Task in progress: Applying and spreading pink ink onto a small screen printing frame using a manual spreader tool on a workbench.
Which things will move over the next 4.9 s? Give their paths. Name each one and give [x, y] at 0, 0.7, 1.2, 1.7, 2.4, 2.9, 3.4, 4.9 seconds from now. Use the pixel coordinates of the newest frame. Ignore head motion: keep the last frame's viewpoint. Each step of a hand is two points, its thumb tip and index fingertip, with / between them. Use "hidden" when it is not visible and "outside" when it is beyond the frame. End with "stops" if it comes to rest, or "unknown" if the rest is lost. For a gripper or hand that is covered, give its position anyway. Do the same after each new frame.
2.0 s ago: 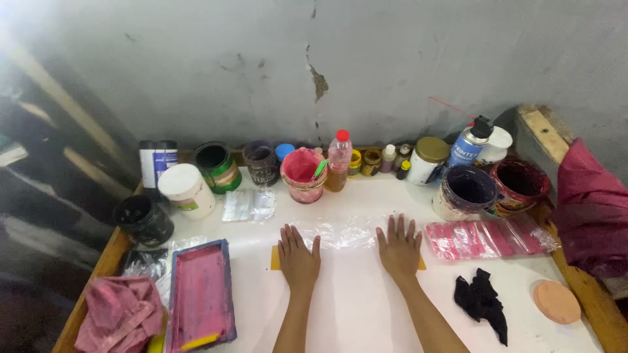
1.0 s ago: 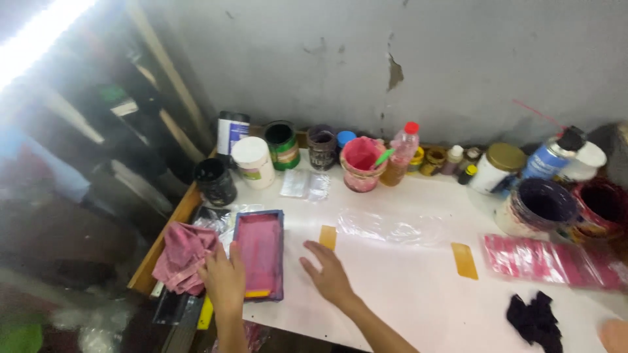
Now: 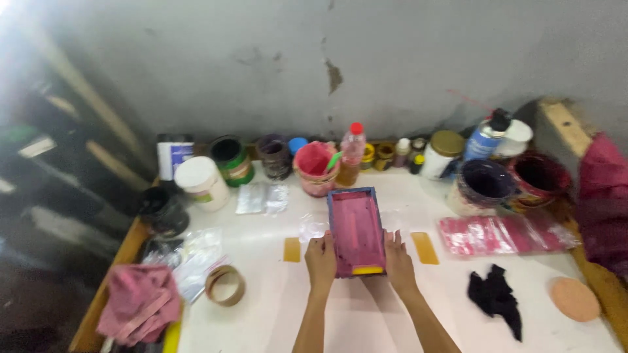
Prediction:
small blue screen printing frame with pink mesh: [356, 232] [396, 227] [397, 226] [398, 227] [406, 229] stops
green-handled ink spatula: [334, 161] [334, 161] [334, 161] [334, 161] [334, 161] [345, 161] [418, 203] [337, 170]
left hand: [327, 233]/[332, 245] [374, 231]/[369, 223] [380, 237]/[373, 223] [380, 239]/[375, 223] [369, 235]/[366, 233] [370, 235]/[372, 235] [370, 234]/[370, 233] [364, 235]/[370, 246]
right hand: [390, 239]/[386, 229] [433, 233]/[433, 224] [433, 226]/[428, 221] [435, 226]/[430, 221] [348, 183]/[361, 166] [355, 151]/[355, 155] [448, 214]/[441, 210] [343, 168]/[341, 164]

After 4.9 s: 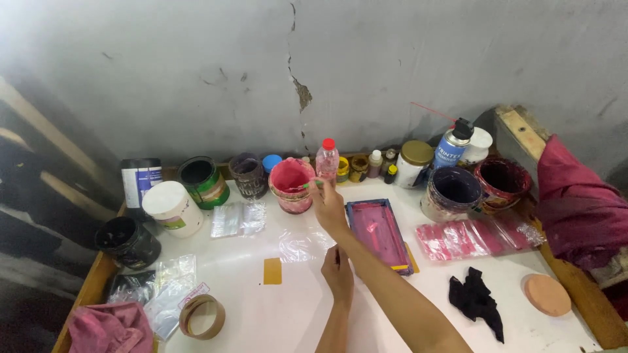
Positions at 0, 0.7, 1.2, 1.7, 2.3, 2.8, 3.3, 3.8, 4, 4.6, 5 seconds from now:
yellow squeegee: [397, 268] [390, 269] [383, 248] [367, 217] [373, 237] [376, 236] [374, 230] [374, 231] [376, 228] [377, 236] [371, 220]
left hand: [340, 249]/[346, 259] [366, 252]/[357, 241] [397, 279]/[355, 234] stops
right hand: [311, 184]/[310, 180] [387, 275]/[385, 261] [381, 252]/[379, 253] [370, 227]/[361, 219] [383, 242]/[371, 236] [383, 238]/[373, 236] [383, 235]/[373, 231] [382, 236]/[371, 232] [387, 233]/[373, 231] [385, 241]/[373, 237] [373, 226]/[365, 220]

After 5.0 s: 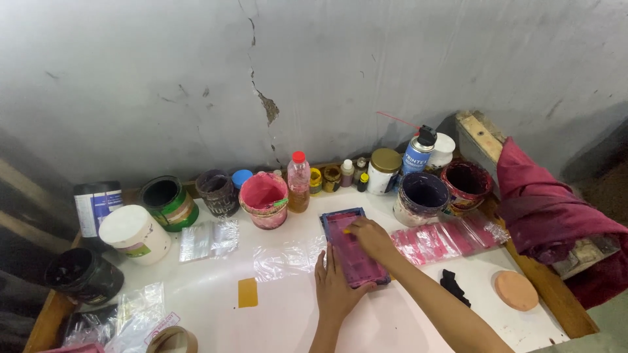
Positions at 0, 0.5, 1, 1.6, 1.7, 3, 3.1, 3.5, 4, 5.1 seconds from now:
yellow squeegee: [349, 229] [358, 255] [350, 226] [360, 261] [363, 266] [354, 260] [355, 265] [358, 266] [357, 266] [351, 237]
left hand: [376, 284]/[333, 248] [375, 283]/[333, 248] [377, 285]/[332, 247] [375, 283]/[333, 246] [376, 283]/[333, 246] [375, 284]/[333, 247] [374, 284]/[333, 247] [366, 278]/[333, 243] [334, 249]/[323, 234] [334, 250]/[326, 234]
right hand: [352, 235]/[343, 229] [367, 263]/[354, 257] [358, 231]/[344, 227] [370, 267]/[356, 260] [373, 272]/[359, 265] [362, 266]/[351, 260] [365, 273]/[353, 265] [364, 275]/[355, 268] [368, 268]/[354, 266] [357, 242]/[347, 235]

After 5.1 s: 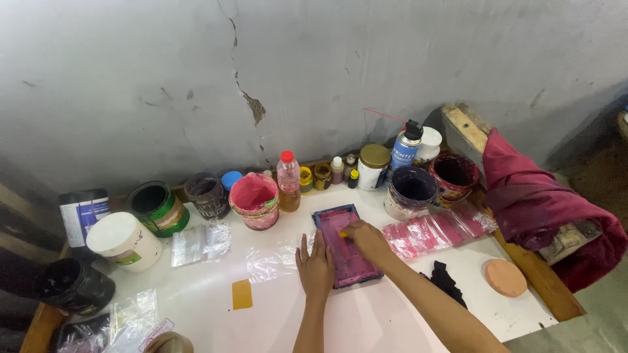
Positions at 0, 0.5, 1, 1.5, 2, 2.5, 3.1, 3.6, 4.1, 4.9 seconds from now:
yellow squeegee: [344, 233] [358, 267] [338, 224] [337, 234] [348, 265] [347, 212] [339, 211] [336, 214] [346, 239] [355, 249]
right hand: [350, 238]/[340, 232] [370, 267]/[353, 264] [340, 223]/[331, 223] [342, 236]/[334, 236] [362, 264]/[345, 267] [350, 221]/[353, 223] [345, 218]/[343, 217] [342, 217]/[340, 218] [350, 244]/[341, 238] [353, 253]/[350, 251]

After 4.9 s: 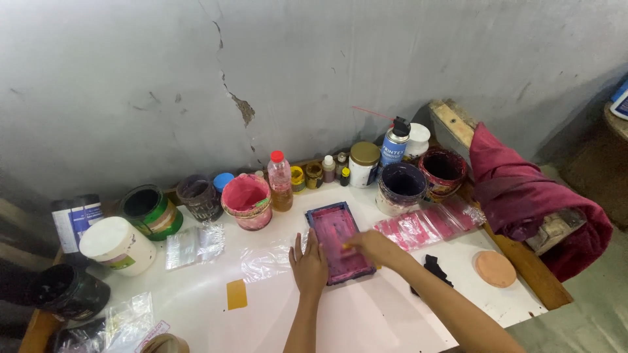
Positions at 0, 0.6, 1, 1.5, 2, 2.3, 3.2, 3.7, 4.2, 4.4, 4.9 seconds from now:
yellow squeegee: [347, 246] [331, 221] [339, 242] [346, 238] [331, 238] [329, 232] [328, 224] [327, 223] [333, 239] [335, 247] [339, 257]
right hand: [346, 251]/[343, 249] [333, 222]/[327, 219] [346, 247]/[340, 244] [342, 243]/[346, 245] [331, 246]/[339, 247] [329, 235]/[335, 239] [329, 226]/[334, 227] [334, 225]/[323, 221] [341, 243]/[330, 240] [346, 250]/[334, 248] [354, 260]/[337, 258]

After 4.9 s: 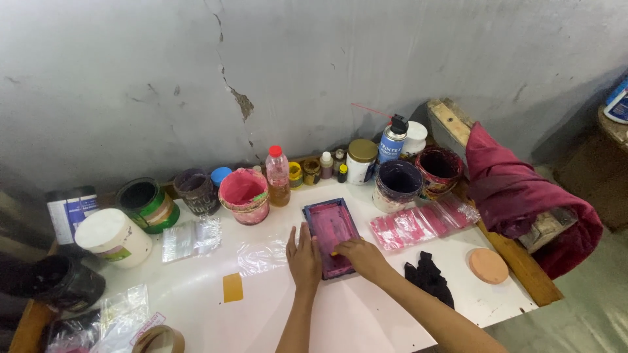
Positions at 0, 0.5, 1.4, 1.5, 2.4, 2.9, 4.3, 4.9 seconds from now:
yellow squeegee: [336, 252] [335, 251] [320, 217] [324, 223] [335, 223] [330, 215] [321, 218] [340, 256]
left hand: [314, 238]/[305, 223] [358, 272]/[315, 239] [352, 266]/[314, 240] stops
right hand: [351, 255]/[334, 253] [347, 255]/[335, 252] [331, 219]/[316, 216] [335, 226]/[319, 219] [336, 230]/[330, 227] [336, 219]/[327, 213] [331, 220]/[315, 218] [345, 263]/[336, 258]

